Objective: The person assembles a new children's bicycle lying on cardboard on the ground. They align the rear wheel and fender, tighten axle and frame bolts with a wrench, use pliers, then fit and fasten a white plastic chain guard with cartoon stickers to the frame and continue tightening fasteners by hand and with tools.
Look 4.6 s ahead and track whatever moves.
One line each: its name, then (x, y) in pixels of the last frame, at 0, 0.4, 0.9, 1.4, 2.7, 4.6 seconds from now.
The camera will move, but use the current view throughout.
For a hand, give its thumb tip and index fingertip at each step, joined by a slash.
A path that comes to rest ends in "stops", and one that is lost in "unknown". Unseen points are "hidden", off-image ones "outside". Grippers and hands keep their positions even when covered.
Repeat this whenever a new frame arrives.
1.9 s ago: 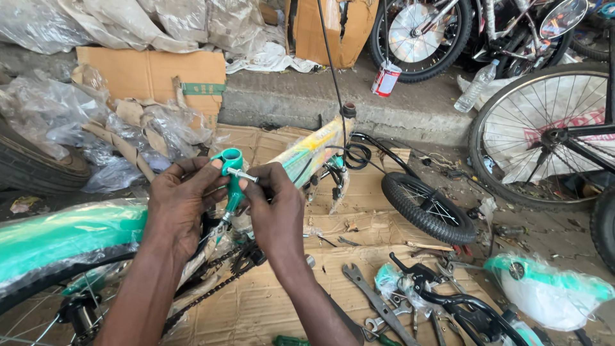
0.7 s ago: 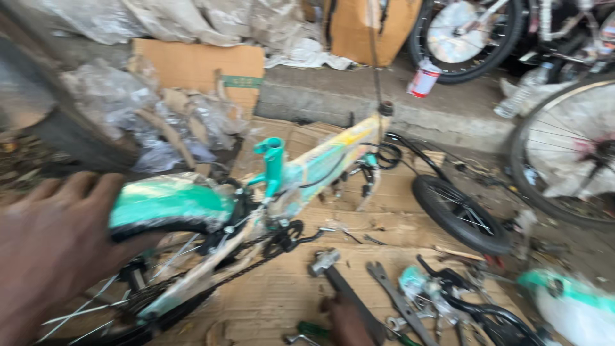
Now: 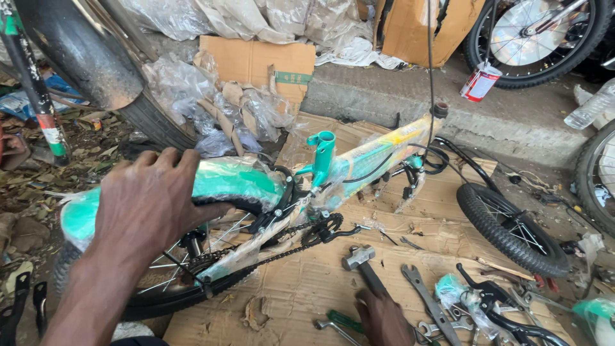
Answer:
left hand: (230, 218)/(180, 177) (266, 234)/(248, 222) (271, 234)/(254, 229) (271, 233)/(252, 218) (252, 219)/(243, 212) (256, 230)/(264, 215)
right hand: (356, 303)/(358, 296) (321, 209)/(326, 186) (336, 189)/(330, 175) (353, 243)/(353, 227) (457, 314)/(452, 305) (349, 297)/(340, 293)

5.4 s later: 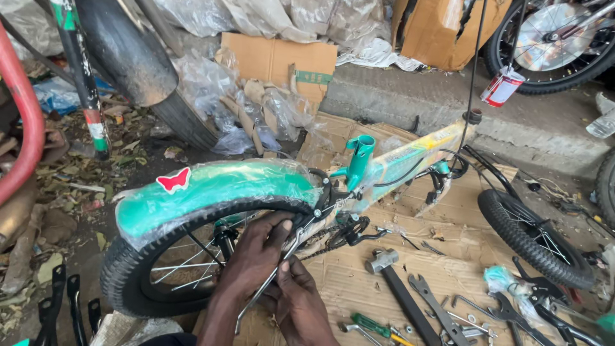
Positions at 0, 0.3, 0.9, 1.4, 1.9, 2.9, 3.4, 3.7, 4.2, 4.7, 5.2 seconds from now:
silver double-ended ring wrench: (269, 280) (276, 279) (275, 289) (328, 228) (343, 260) (316, 264) (312, 260) (308, 262) (327, 286) (330, 261) (295, 274)
left hand: (289, 224)/(293, 217) (291, 224)/(293, 215) (309, 233)/(295, 218) (312, 242)/(300, 216) (291, 229)/(294, 216) (289, 219)/(284, 225) (285, 215)/(288, 221) (279, 214)/(275, 217) (287, 217)/(282, 219) (289, 217)/(286, 219) (288, 216)/(287, 218)
right hand: (285, 265)/(273, 257) (286, 264)/(272, 257) (286, 266)/(281, 249) (345, 235)/(339, 227) (332, 250)/(331, 258) (301, 229)/(310, 231) (299, 231)/(311, 224) (293, 230)/(312, 223) (327, 257)/(316, 250) (320, 257)/(316, 252) (299, 257)/(292, 257)

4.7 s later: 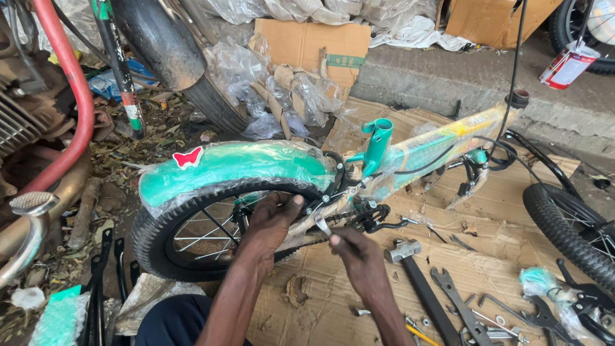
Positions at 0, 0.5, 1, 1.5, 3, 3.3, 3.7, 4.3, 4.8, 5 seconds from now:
silver double-ended ring wrench: (342, 244) (307, 253) (336, 227) (334, 237) (312, 242) (312, 241) (338, 280) (345, 278) (351, 224) (340, 215)
left hand: (301, 197)/(301, 200) (301, 197)/(301, 199) (301, 194)/(301, 196) (302, 198)/(303, 199) (298, 195)/(298, 199) (298, 198)/(299, 199) (304, 211)/(294, 204) (309, 213)/(298, 204) (327, 179)/(312, 150) (311, 207)/(288, 169)
right hand: (332, 239)/(329, 235) (311, 237)/(305, 237) (331, 226)/(331, 223) (326, 234)/(324, 232) (311, 227)/(306, 232) (314, 235)/(307, 245) (339, 263)/(329, 268) (344, 257)/(334, 258) (348, 196)/(347, 185) (341, 191)/(343, 188)

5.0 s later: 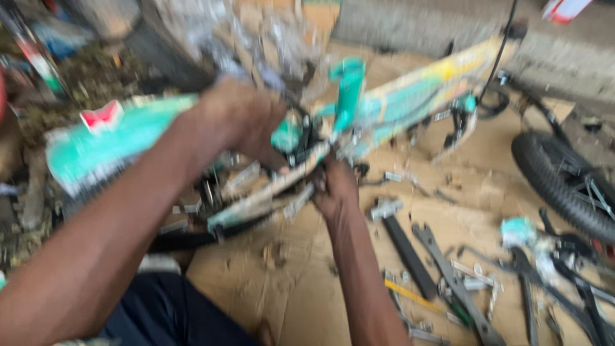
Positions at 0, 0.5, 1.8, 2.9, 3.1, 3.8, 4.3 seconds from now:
silver double-ended ring wrench: (321, 177) (324, 165) (276, 220) (285, 223) (267, 215) (334, 152) (308, 152)
left hand: (284, 175)/(256, 131) (282, 183)/(262, 131) (271, 170)/(263, 138) (273, 170)/(270, 137) stops
right hand: (321, 151)/(323, 147) (317, 146)/(324, 138) (283, 175)/(279, 181) (288, 187)/(285, 191) (283, 183)/(275, 187) (302, 163)/(316, 142) (297, 163)/(300, 151)

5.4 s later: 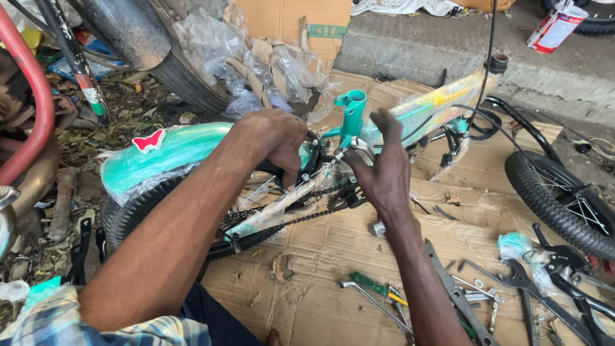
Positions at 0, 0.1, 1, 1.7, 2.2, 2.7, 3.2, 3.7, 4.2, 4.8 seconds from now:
silver double-ended ring wrench: (359, 146) (349, 150) (359, 196) (329, 193) (331, 193) (347, 253) (341, 227) (347, 225) (335, 222) (387, 191)
left hand: (284, 186)/(279, 160) (283, 186)/(279, 161) (292, 196)/(284, 146) (291, 189)/(278, 161) (292, 191)/(279, 160) (295, 193)/(283, 163) (298, 199)/(286, 167) (297, 202)/(287, 169) (298, 199)/(286, 172) (296, 199)/(284, 173)
right hand: (347, 155)/(370, 116) (354, 152)/(374, 115) (355, 159)/(352, 156) (324, 167)/(326, 165) (329, 170)/(333, 167) (353, 229)/(353, 216) (336, 183)/(328, 184) (339, 190)/(333, 181) (331, 189)/(323, 184) (357, 170)/(358, 185)

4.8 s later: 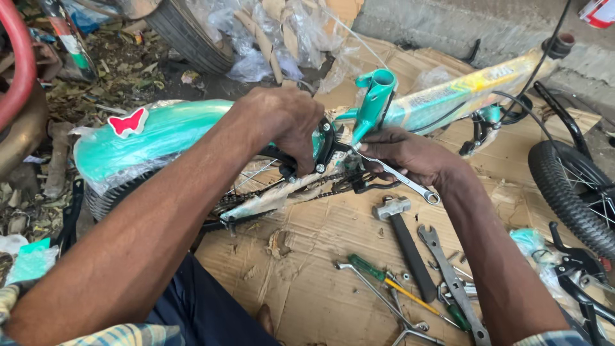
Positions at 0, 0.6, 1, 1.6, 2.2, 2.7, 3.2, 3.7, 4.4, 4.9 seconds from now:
silver double-ended ring wrench: (396, 174) (350, 196) (393, 177) (323, 197) (329, 199) (322, 198) (320, 199) (325, 204) (398, 167) (340, 204)
left hand: (296, 176)/(285, 147) (296, 172)/(286, 141) (297, 174)/(286, 144) (297, 170)/(286, 138) (297, 168)/(284, 134) (298, 170)/(286, 138) (297, 172)/(285, 138) (296, 171)/(285, 139) (296, 169)/(288, 139) (296, 169)/(282, 137)
right hand: (366, 149)/(365, 165) (343, 161)/(339, 162) (367, 154)/(363, 152) (331, 169)/(326, 156) (329, 168)/(326, 157) (325, 172)/(331, 149) (325, 174)/(328, 157) (329, 175)/(327, 157) (369, 154)/(360, 139) (335, 168)/(329, 161)

